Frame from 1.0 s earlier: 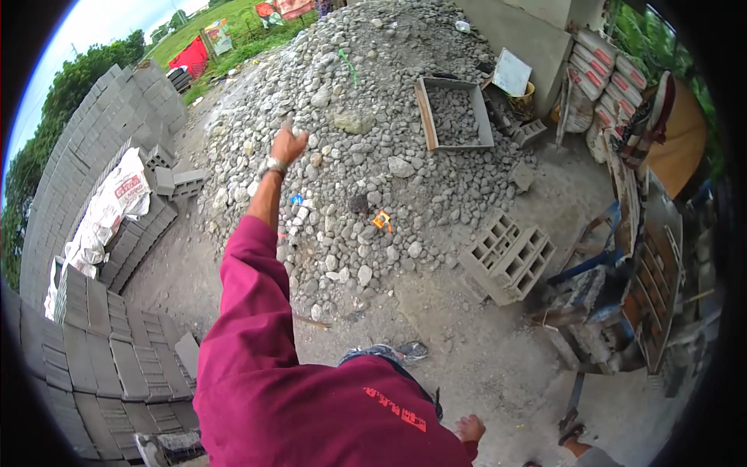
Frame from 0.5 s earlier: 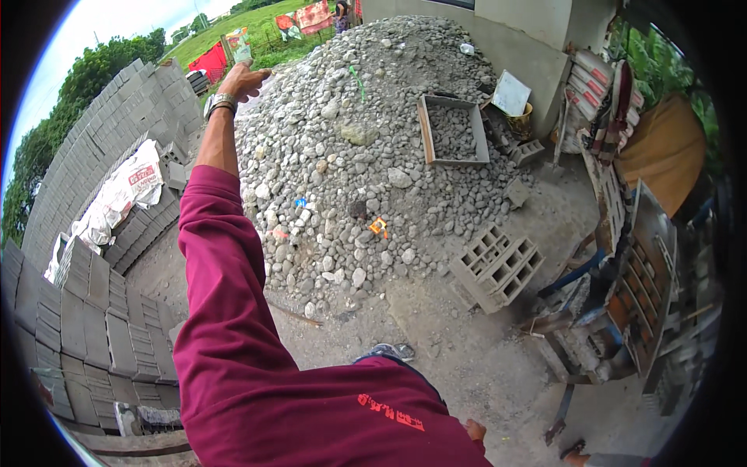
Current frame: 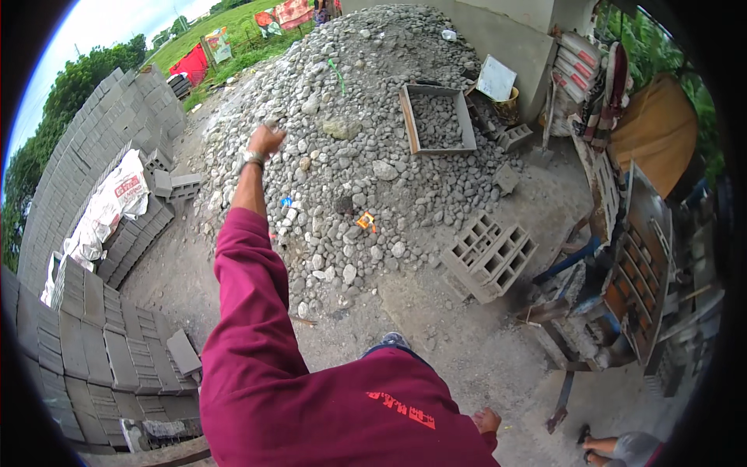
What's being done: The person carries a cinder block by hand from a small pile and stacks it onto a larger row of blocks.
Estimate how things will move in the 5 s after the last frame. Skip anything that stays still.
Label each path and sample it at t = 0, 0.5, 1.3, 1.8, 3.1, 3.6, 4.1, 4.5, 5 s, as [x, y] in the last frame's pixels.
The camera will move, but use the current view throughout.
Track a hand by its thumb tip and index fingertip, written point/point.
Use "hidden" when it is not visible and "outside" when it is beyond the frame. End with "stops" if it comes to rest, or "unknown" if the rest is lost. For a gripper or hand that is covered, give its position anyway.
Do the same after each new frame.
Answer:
left hand: [283, 134]/[274, 129] [471, 384]/[473, 379] [502, 403]/[495, 400] [574, 422]/[569, 422] [654, 375]/[651, 376] [688, 358]/[685, 356] [683, 367]/[685, 360] [680, 366]/[680, 362] [681, 371]/[680, 368]
right hand: [485, 408]/[483, 408] [448, 458]/[443, 457] outside outside [655, 426]/[652, 428] [656, 426]/[653, 428] [657, 406]/[653, 405] [652, 407]/[650, 403] [664, 405]/[663, 402]

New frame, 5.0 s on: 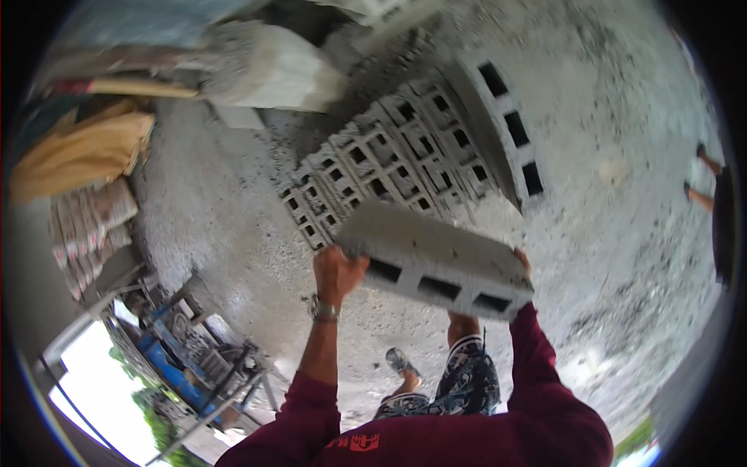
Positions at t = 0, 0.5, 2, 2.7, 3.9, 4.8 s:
gray three-hole cinder block: [435, 267] [358, 412] outside [251, 458] [239, 449] [240, 448]
left hand: [368, 258]/[351, 262] [329, 430]/[336, 430] outside [265, 464]/[267, 466] [250, 455]/[251, 455] [249, 454]/[250, 454]
right hand: [519, 251]/[502, 248] [389, 355]/[383, 352] [248, 452]/[252, 452] [231, 443]/[233, 443] stops

